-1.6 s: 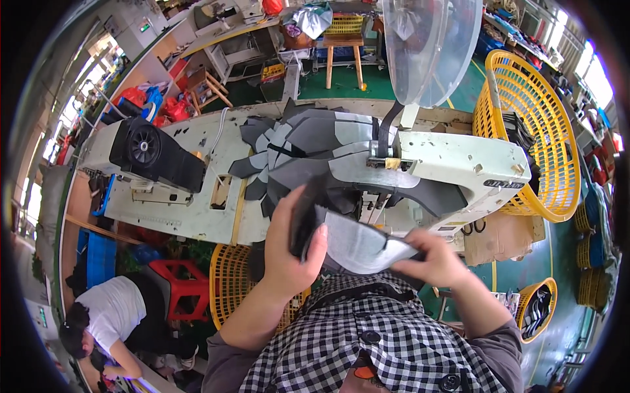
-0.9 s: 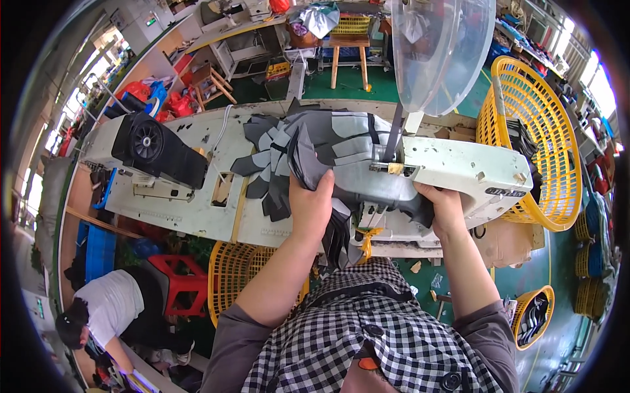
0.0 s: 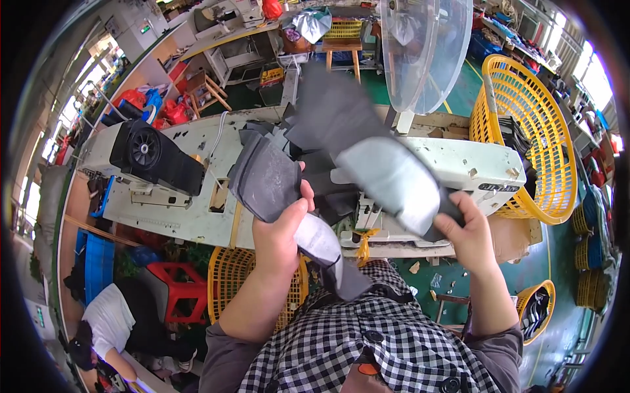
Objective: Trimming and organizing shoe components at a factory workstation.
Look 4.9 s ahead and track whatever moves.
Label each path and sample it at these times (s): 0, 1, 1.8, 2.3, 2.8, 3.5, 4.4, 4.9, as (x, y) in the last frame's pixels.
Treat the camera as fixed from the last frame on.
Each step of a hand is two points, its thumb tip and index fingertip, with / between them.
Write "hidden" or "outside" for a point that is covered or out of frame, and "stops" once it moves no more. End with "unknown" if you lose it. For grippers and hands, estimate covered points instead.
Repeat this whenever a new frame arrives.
gray two-tone shoe piece: (379, 167) (335, 232) (331, 301) (370, 201) (369, 191) (372, 180) (372, 180) hidden
gray two-tone shoe piece: hidden hidden hidden hidden hidden hidden (314, 266) (363, 199)
bunch of gray shoe pieces: (300, 221) (287, 286) (272, 286) (311, 230) (324, 226) (302, 228) (281, 255) (323, 237)
left hand: (302, 201)/(296, 169) (316, 283)/(296, 264) (288, 302)/(305, 270) (308, 196)/(310, 171) (316, 186)/(324, 180) (276, 192)/(321, 204) (297, 240)/(270, 194) (314, 198)/(300, 183)
right hand: (436, 219)/(439, 206) (339, 264)/(326, 251) (378, 277)/(369, 257) (427, 202)/(428, 194) (424, 186)/(422, 177) (317, 274)/(300, 278) (332, 298)/(342, 253) (416, 200)/(416, 196)

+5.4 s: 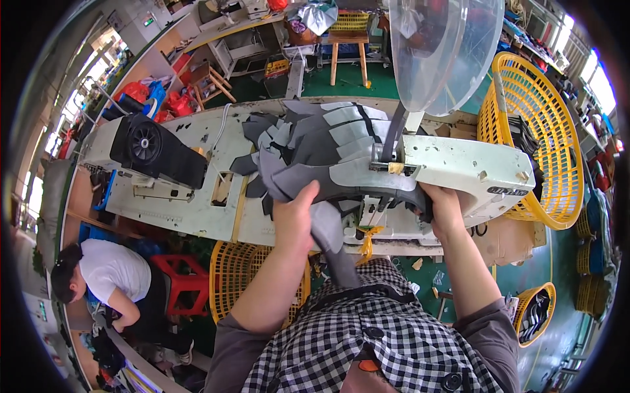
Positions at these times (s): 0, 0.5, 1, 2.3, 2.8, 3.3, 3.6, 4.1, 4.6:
gray two-tone shoe piece: (362, 179) (377, 179) (377, 179) hidden hidden hidden hidden hidden hidden
gray two-tone shoe piece: hidden (306, 239) (370, 246) (377, 178) hidden hidden hidden hidden hidden
bunch of gray shoe pieces: (323, 224) (303, 248) (313, 228) (348, 280) (368, 206) (365, 198) stops
left hand: (312, 183)/(300, 170) (298, 240)/(295, 203) (342, 230)/(329, 194) (368, 279)/(382, 266) (325, 183)/(320, 175) (322, 185)/(321, 179) (336, 189)/(326, 179) stops
right hand: (422, 179)/(420, 176) (359, 277)/(363, 241) (398, 278)/(412, 253) (360, 300)/(357, 262) (423, 217)/(425, 210) (428, 188)/(427, 177) (423, 191)/(423, 187) (441, 197)/(440, 181) (441, 192)/(440, 179)

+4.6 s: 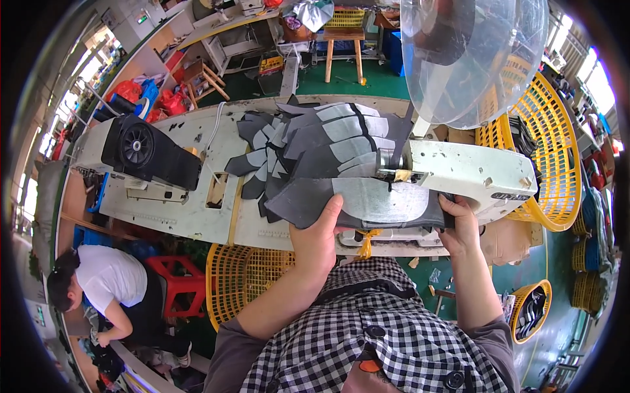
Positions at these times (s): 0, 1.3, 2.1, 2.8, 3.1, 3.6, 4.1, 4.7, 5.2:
black-handled scissors: (475, 234) (475, 234) (452, 236) (433, 238) (416, 205) (425, 238) (454, 276) (454, 271) (454, 267)
taped chain of gray shoe pieces: (337, 140) (337, 140) (331, 135) (327, 134) (320, 134) (324, 139) (311, 151) (303, 182) (301, 178)
bunch of gray shoe pieces: (369, 203) (351, 141) (351, 150) (357, 138) (357, 136) (343, 144) (278, 171) (287, 207) (292, 206)
left hand: (337, 199)/(327, 185) (372, 149)/(379, 146) (358, 162)/(363, 154) (366, 155)/(372, 149) (367, 152)/(373, 146) (328, 150)/(331, 140) (244, 158)/(260, 146) (258, 194)/(272, 182) (263, 196)/(276, 183)
right hand: (442, 196)/(441, 182) (430, 192)/(429, 179) (470, 222)/(480, 214) (426, 237)/(437, 232) (419, 202)/(437, 184) (417, 240)/(430, 236) (459, 264)/(453, 265) (460, 256)/(459, 249) (454, 252)/(453, 246)

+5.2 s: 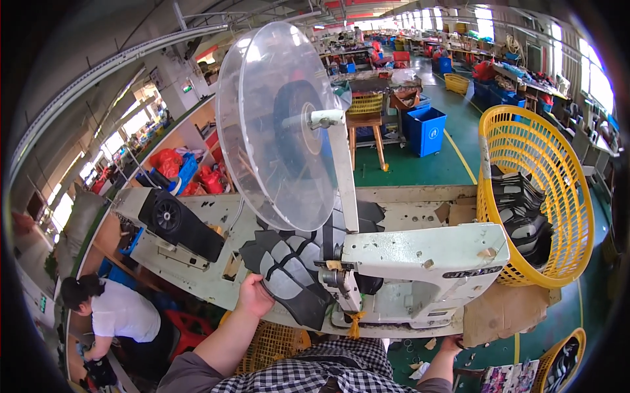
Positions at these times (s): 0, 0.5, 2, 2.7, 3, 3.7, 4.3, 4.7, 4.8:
black-handled scissors: (461, 346) hidden hidden (353, 248) (416, 306) (274, 331) (283, 329) (275, 319) (281, 318)
taped chain of gray shoe pieces: (293, 263) (293, 257) (313, 243) (292, 254) (297, 257) (286, 270) (289, 274) (292, 266) (293, 266)
bunch of gray shoe pieces: (285, 286) (276, 286) (309, 286) (273, 301) (281, 305) (261, 317) (262, 317) hidden hidden
left hand: (261, 275)/(274, 266) (257, 274)/(270, 265) (304, 290)/(310, 287) (266, 296)/(274, 292) (270, 300)/(279, 295) (252, 312)/(265, 307) (254, 313)/(266, 308) (265, 312)/(275, 306) (269, 310)/(280, 303)
right hand: (465, 331)/(464, 325) (462, 324)/(460, 321) (375, 261)/(370, 254) (361, 255)/(366, 246) (413, 308)/(422, 302) (288, 333)/(301, 345) (291, 328)/(306, 345) (287, 321)/(303, 339) (294, 320)/(309, 337)

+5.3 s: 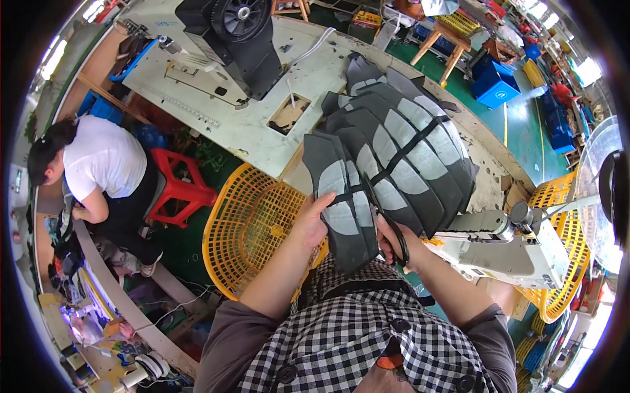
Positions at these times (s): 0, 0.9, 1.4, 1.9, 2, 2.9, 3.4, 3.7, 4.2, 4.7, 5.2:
black-handled scissors: (385, 218) (395, 222) (420, 205) (409, 234) (404, 232) (420, 215) (424, 213) (420, 230) (407, 216) (398, 211) (389, 223)
taped chain of gray shoe pieces: (406, 152) (408, 151) (406, 143) (410, 154) (410, 159) (417, 154) (419, 149) (412, 156) (404, 152) stops
stack of taped gray shoe pieces: (343, 199) (346, 188) (369, 178) (350, 189) (351, 190) (361, 185) (367, 180) (350, 185) (343, 192) (295, 184) (276, 133)
left hand: (330, 193)/(340, 186) (345, 192)/(346, 171) (369, 177)/(375, 170) (347, 193)/(352, 173) (345, 192)/(352, 173) (352, 190)/(362, 173) (366, 188)/(369, 167) (343, 189)/(352, 171) (334, 196)/(346, 177) (296, 195)/(292, 163) (274, 139)/(254, 120)
right hand: (379, 219)/(381, 243) (394, 216)/(391, 245) (413, 205)/(416, 226) (402, 233)/(407, 251) (396, 230)/(401, 250) (414, 213)/(412, 235) (420, 212)/(414, 233) (415, 228)/(415, 248) (407, 211)/(403, 245) (393, 211)/(390, 232) (385, 225)/(381, 244)

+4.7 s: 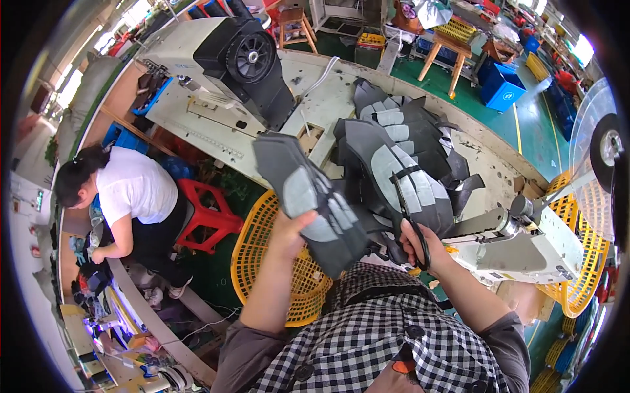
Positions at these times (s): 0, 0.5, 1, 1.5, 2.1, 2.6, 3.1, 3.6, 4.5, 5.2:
black-handled scissors: (408, 221) (401, 233) (411, 255) (408, 249) (426, 262) (406, 263) (432, 261) (408, 268) (391, 271) (383, 274)
stack of taped gray shoe pieces: (313, 204) (294, 161) (289, 162) stops
stack of taped gray shoe pieces: hidden hidden (370, 203) (369, 209) (373, 222) (361, 227) (367, 236) (331, 246) (330, 267) (332, 273)
left hand: (314, 213)/(309, 186) (292, 166)/(273, 150) (380, 202)/(372, 192) (373, 214)/(372, 200) (368, 226)/(369, 210) (352, 230)/(361, 218) (362, 239)/(360, 219) (338, 251)/(332, 237) (332, 271)/(331, 260) (320, 277)/(328, 264)
right hand: (403, 221)/(404, 241) (397, 235)/(396, 254) (408, 246)/(404, 271) (410, 247)/(403, 272) (425, 259)/(424, 284) (407, 255)/(402, 284) (432, 262)/(429, 289) (399, 263)/(407, 281) (383, 267)/(397, 284) (377, 271)/(390, 291)

